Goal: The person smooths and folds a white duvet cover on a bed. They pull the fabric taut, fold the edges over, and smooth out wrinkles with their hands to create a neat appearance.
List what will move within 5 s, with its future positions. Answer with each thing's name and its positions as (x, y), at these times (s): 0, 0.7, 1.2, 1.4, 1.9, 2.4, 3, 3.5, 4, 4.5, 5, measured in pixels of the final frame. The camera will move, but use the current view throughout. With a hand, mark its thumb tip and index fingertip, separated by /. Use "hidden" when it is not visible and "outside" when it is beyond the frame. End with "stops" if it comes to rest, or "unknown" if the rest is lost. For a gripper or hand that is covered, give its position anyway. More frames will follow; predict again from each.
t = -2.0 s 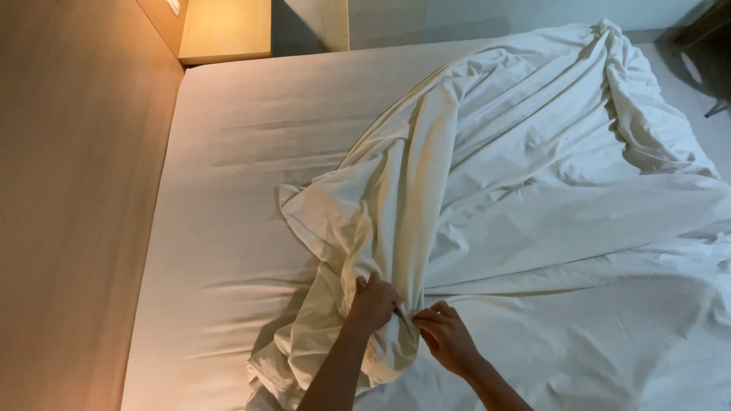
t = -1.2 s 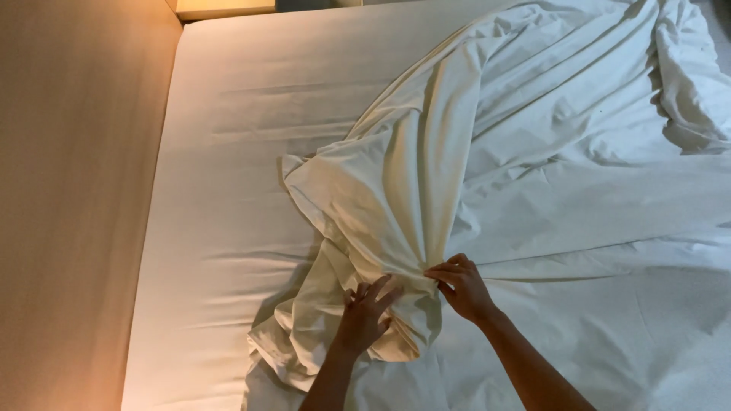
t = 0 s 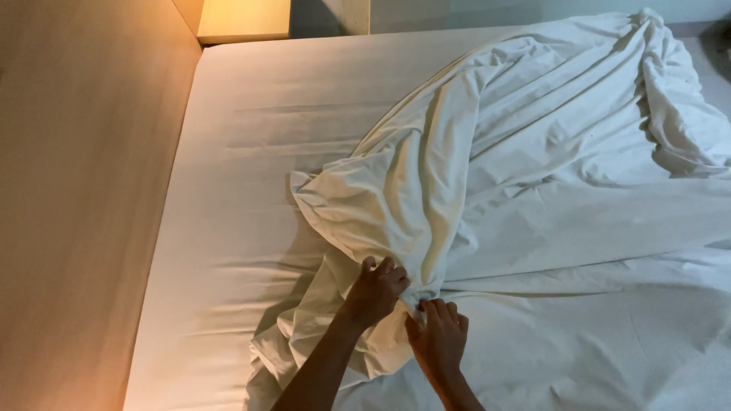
white duvet cover: (533, 223) (542, 229) (543, 228) (539, 229) (524, 224) (516, 220) stops
left hand: (394, 291)/(403, 286) (396, 258)/(399, 251) (393, 294)/(410, 281) (398, 297)/(412, 279) (363, 285)/(376, 271) (335, 280)/(343, 260) (377, 292)/(384, 273) (378, 279)/(386, 260) (382, 283)/(395, 268) (360, 289)/(378, 274) (375, 292)/(389, 275)
right hand: (408, 320)/(421, 310) (423, 343)/(426, 337) (424, 339)/(428, 334) (421, 337)/(426, 334) (408, 275)/(402, 256) (422, 266)/(423, 263) (389, 305)/(402, 284) (417, 321)/(418, 306) (428, 308)/(428, 290) (434, 265)/(433, 262) (397, 318)/(412, 289)

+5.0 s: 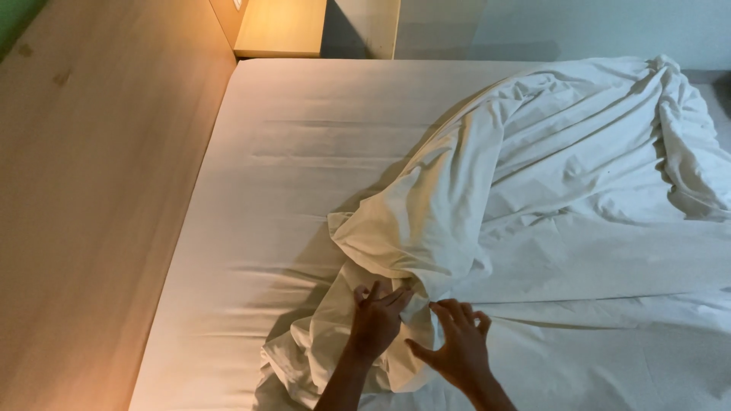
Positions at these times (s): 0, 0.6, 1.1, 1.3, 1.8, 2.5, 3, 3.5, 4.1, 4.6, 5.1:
white duvet cover: (540, 245) (545, 248) (557, 253) (555, 251) (548, 251) (549, 250) (543, 246) (539, 246) stops
left hand: (394, 308)/(409, 292) (409, 297)/(406, 282) (433, 270)/(425, 267) (413, 297)/(418, 287) (405, 315)/(418, 303) (374, 300)/(387, 285) (398, 324)/(411, 312) (389, 327)/(402, 313) (390, 326)/(401, 311) (390, 326)/(400, 312) (380, 321)/(394, 308)
right hand: (416, 335)/(433, 308) (446, 349)/(446, 335) (436, 355)/(436, 338) (435, 355)/(437, 336) (429, 350)/(430, 328) (447, 303)/(447, 300) (458, 293)/(448, 279) (457, 271)/(450, 263) (427, 278)/(426, 271) (428, 271)/(427, 266) (443, 271)/(445, 267)

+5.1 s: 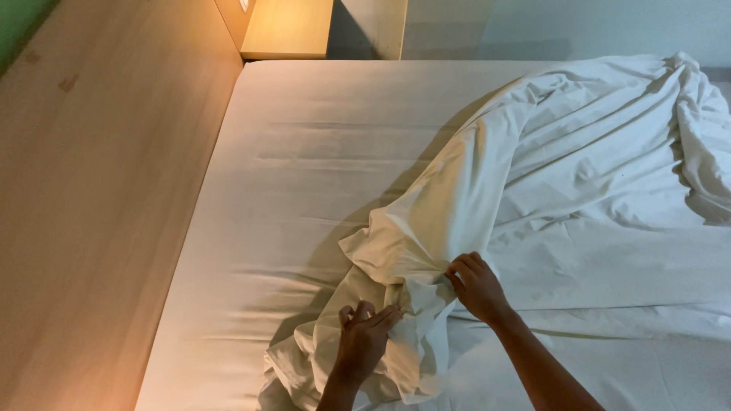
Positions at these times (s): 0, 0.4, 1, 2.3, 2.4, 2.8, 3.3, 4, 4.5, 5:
white duvet cover: (548, 249) (549, 249) (556, 255) (553, 259) stops
left hand: (385, 328)/(399, 314) (387, 322)/(402, 306) (416, 321)/(422, 306) (388, 324)/(400, 313) (391, 326)/(402, 315) (406, 328)/(423, 311) (416, 323)/(425, 305) (404, 309)/(423, 296) (377, 294)/(396, 285) (396, 302)/(411, 291)
right hand: (450, 276)/(452, 273) (476, 308)/(476, 303) (432, 346)/(438, 337) (490, 282)/(489, 279) (496, 301)/(495, 298) (444, 345)/(454, 315) (440, 359)/(444, 336) (442, 264)/(439, 256) (500, 292)/(500, 289) (412, 313)/(429, 308)

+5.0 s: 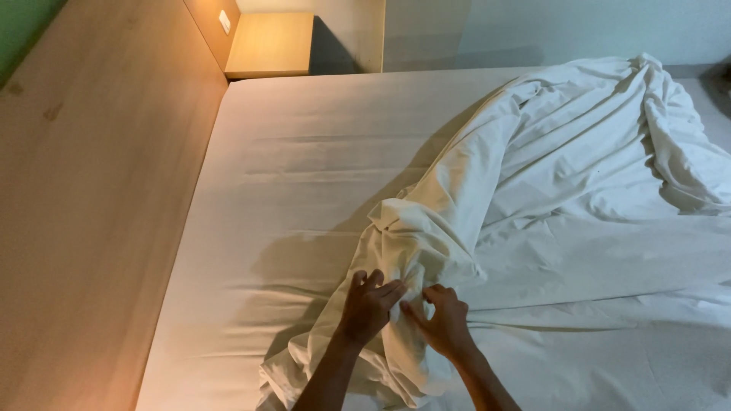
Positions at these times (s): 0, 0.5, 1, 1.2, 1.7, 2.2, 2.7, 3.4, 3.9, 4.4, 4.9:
white duvet cover: (535, 249) (540, 249) (544, 252) (544, 250) (542, 253) (544, 254) (551, 259) (554, 258) (552, 257) (554, 257) (548, 255)
left hand: (387, 299)/(401, 287) (396, 290)/(415, 268) (399, 275)/(406, 267) (392, 279)/(401, 266) (389, 272)/(407, 266) (393, 273)/(399, 259) (409, 269)/(412, 263) (402, 286)/(423, 263) (413, 282)/(435, 260) (396, 270)/(409, 256) (403, 282)/(390, 249)
right hand: (404, 308)/(420, 303) (419, 316)/(422, 308) (422, 321)/(424, 310) (399, 311)/(417, 287) (415, 322)/(415, 313) (404, 289)/(412, 272) (428, 315)/(429, 304) (439, 311)/(439, 300) (438, 316)/(437, 305) (409, 313)/(432, 275) (440, 290)/(436, 272)

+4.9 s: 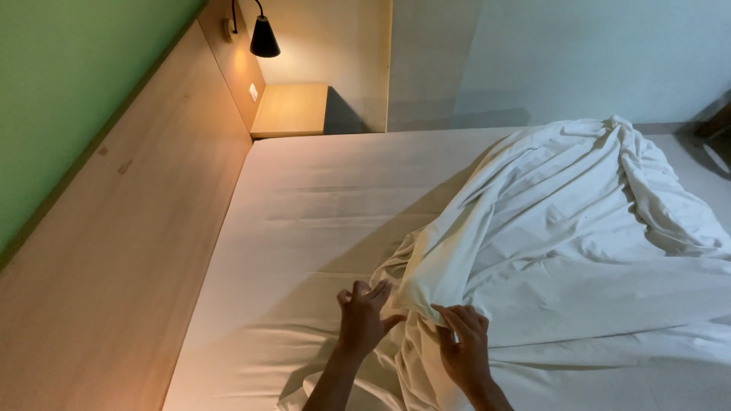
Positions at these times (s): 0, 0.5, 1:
left hand: (404, 319)/(391, 287) (400, 292)/(401, 280) (400, 313)/(409, 304)
right hand: (439, 324)/(434, 306) (430, 333)/(424, 319) (424, 334)/(416, 314)

